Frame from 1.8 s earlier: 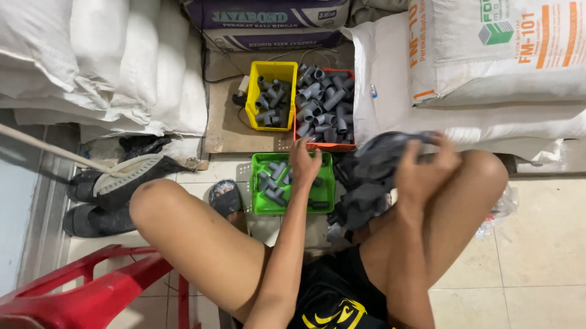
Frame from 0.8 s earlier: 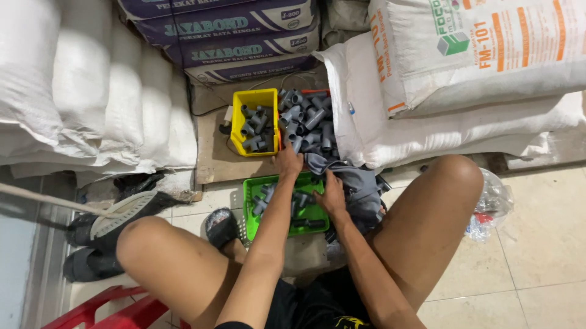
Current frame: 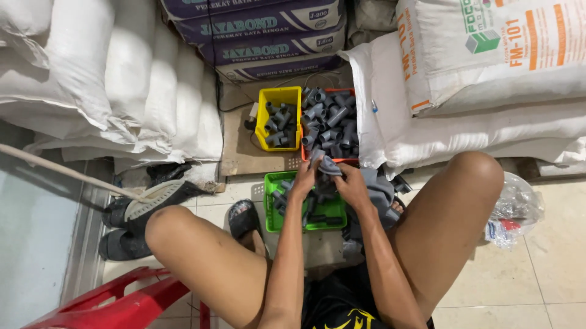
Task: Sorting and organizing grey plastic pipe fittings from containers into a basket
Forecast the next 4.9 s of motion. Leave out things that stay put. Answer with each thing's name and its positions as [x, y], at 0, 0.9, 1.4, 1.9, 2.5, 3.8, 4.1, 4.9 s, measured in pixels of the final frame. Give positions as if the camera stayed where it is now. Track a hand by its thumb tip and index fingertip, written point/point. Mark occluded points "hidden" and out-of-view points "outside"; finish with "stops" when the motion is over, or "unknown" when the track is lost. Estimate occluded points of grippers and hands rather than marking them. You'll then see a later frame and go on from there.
dark grey cloth: [343, 181] [343, 180] [340, 181] [323, 177] [325, 178] [324, 175] [328, 174] [338, 177]
grey plastic tee fitting: [317, 157] [323, 156] [323, 154] [307, 154] [308, 159] [318, 152] [324, 149] [327, 149]
left hand: [326, 154]/[322, 157] [319, 153]/[318, 150] [334, 153]/[317, 143] [315, 150]/[306, 150] [323, 156]/[316, 167] [330, 156]/[316, 147] [343, 146]/[334, 139] [321, 134]/[340, 145]
right hand: [334, 177]/[331, 178] [334, 161]/[337, 160] [328, 171]/[328, 160] [343, 155]/[338, 156] [336, 166]/[338, 160] [330, 165]/[337, 164] [328, 167]/[327, 162] [341, 156]/[336, 160]

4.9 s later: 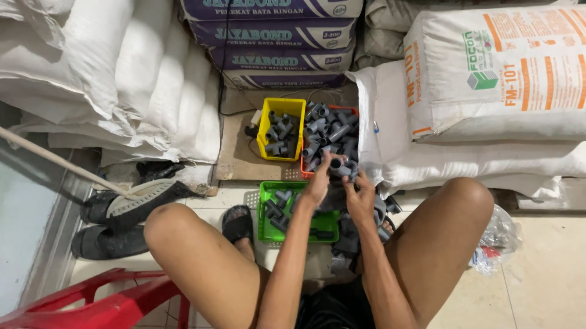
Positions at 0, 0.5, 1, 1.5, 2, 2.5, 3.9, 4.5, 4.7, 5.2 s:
dark grey cloth: [341, 194] [346, 188] [352, 203] [347, 205] [349, 202] [363, 208] [359, 203] [360, 206] [352, 217] [362, 200]
grey plastic tee fitting: [337, 166] [320, 165] [328, 180] [329, 180] [339, 179] [329, 167] [319, 167] [327, 172] stops
left hand: [328, 151]/[345, 163] [309, 150]/[319, 157] [316, 175]/[338, 150] [316, 173]/[341, 156] [332, 168]/[345, 163] [325, 164]/[321, 156] [314, 154]/[309, 149] [321, 156]/[323, 162] [340, 164]/[335, 168] [326, 161]/[326, 163]
right hand: [345, 173]/[339, 177] [369, 171]/[362, 170] [344, 179]/[341, 177] [337, 180]/[346, 181] [349, 177]/[353, 181] [333, 178]/[329, 167] [320, 186]/[321, 189] [326, 180]/[326, 180] [333, 197]/[338, 202] [336, 184]/[339, 182]

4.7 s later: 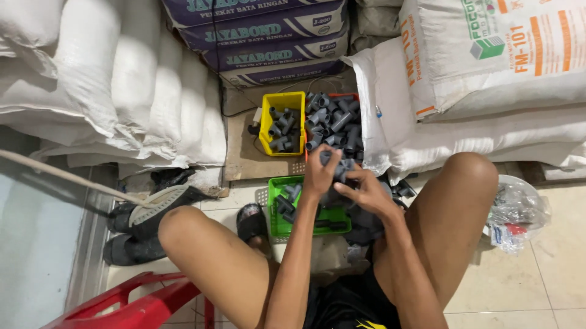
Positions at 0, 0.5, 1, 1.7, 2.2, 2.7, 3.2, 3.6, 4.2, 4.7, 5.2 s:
dark grey cloth: [357, 206] [367, 188] [349, 187] [344, 198] [348, 194] [336, 199] [340, 195] [341, 196] [349, 196] [350, 197] [345, 200]
grey plastic tee fitting: [335, 163] [331, 164] [321, 162] [339, 165] [350, 169] [335, 176] [334, 171] [337, 170] [343, 174] [330, 165] [323, 164]
left hand: [341, 152]/[337, 157] [327, 150]/[328, 152] [314, 147]/[325, 161] [347, 155]/[346, 155] [353, 157]/[356, 162] [336, 156]/[338, 163] [340, 178]/[339, 162] [338, 177]/[339, 165] [346, 174]/[344, 171] [324, 153]/[328, 159] [323, 152]/[326, 160]
right hand: [336, 186]/[342, 191] [339, 173]/[342, 171] [340, 181]/[337, 177] [345, 178]/[353, 168] [367, 167]/[364, 165] [350, 166]/[352, 165] [349, 166]/[345, 181] [344, 169]/[350, 175] [355, 165]/[357, 185] [342, 176]/[341, 166] [330, 184]/[344, 155]

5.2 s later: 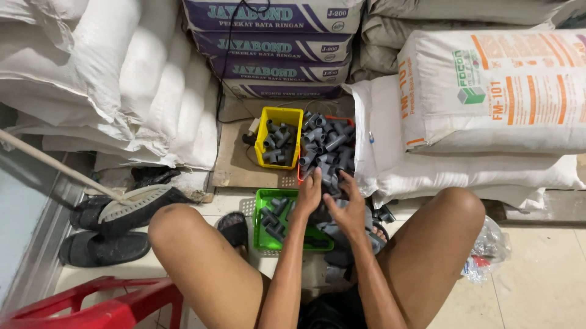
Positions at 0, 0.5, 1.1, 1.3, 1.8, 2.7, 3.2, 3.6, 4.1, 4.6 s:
dark grey cloth: [337, 215] [333, 217] [332, 205] [345, 201] [350, 202] [347, 205] [347, 204] [345, 204] [351, 211] [349, 216]
grey plastic tee fitting: [325, 176] [330, 186] [293, 187] [282, 203] [289, 206] stops
grey plastic tee fitting: hidden hidden hidden hidden [313, 154] [313, 154] [313, 154] [316, 154] [340, 171] [343, 176]
left hand: [322, 167]/[321, 175] [322, 172]/[317, 176] [291, 185]/[288, 194] [281, 206]/[270, 206] [313, 173]/[311, 158] [309, 171]/[308, 165] [311, 173]/[314, 164] [323, 168]/[321, 158] [350, 181]/[348, 170] [344, 184]/[338, 187]
right hand: [325, 198]/[340, 172] [331, 195]/[339, 169] [341, 189]/[354, 178] [370, 185]/[383, 174] [380, 189]/[394, 180] [372, 193]/[386, 182] [370, 193]/[382, 182] [368, 192]/[380, 181] [361, 191]/[371, 175] [348, 200]/[367, 166]

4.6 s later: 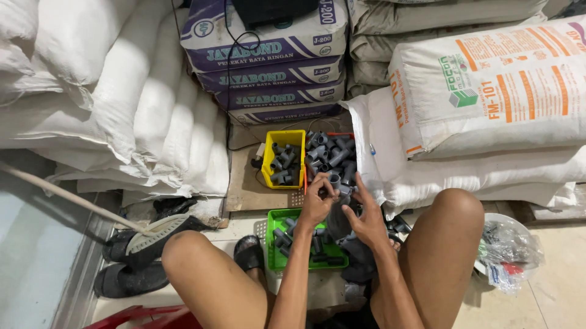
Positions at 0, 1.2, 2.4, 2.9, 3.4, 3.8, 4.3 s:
dark grey cloth: [346, 224] [356, 230] [341, 234] [345, 228] [335, 218] [339, 226] [340, 210]
grey plastic tee fitting: [337, 186] [339, 191] [323, 207] [327, 209] [323, 196] [330, 187] [297, 179]
left hand: [340, 193]/[334, 197] [331, 178]/[340, 182] [323, 190]/[316, 211] [330, 185]/[315, 208] [310, 170]/[322, 176] [334, 178]/[333, 189] [304, 171]/[307, 182]
right hand: [345, 208]/[359, 173] [340, 207]/[359, 175] [323, 225]/[335, 179] [337, 208]/[344, 192] [329, 202]/[335, 191] [334, 213]/[349, 174] [346, 196]/[361, 184]

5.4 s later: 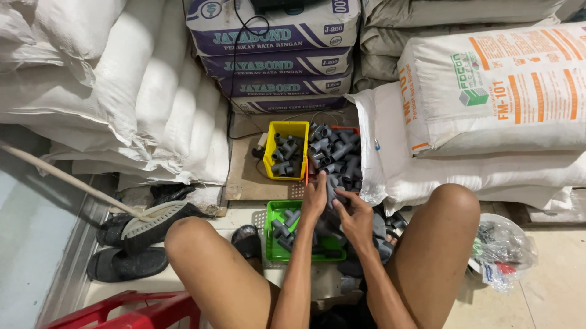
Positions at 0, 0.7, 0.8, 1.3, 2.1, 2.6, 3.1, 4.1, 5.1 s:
dark grey cloth: [337, 215] [340, 219] [339, 217] [348, 209] [340, 219] [344, 218] [363, 209] [354, 224] [357, 206]
grey plastic tee fitting: [326, 184] [337, 188] [335, 186] [334, 177] [336, 185] [341, 188] [334, 176] [346, 188] [342, 183]
left hand: [327, 170]/[327, 188] [353, 188]/[340, 196] [344, 180]/[336, 191] [345, 169]/[335, 173] [343, 174]/[344, 186] [347, 182]/[344, 202] [339, 164]/[335, 171] [340, 169]/[347, 173] [337, 170]/[347, 173]
right hand: [335, 202]/[336, 192] [348, 204]/[348, 196] [344, 205]/[347, 195] [356, 194]/[351, 185] [341, 192]/[337, 190] [345, 196]/[352, 194] [344, 198]/[344, 200] [342, 204]/[342, 202] [335, 203]/[343, 182]

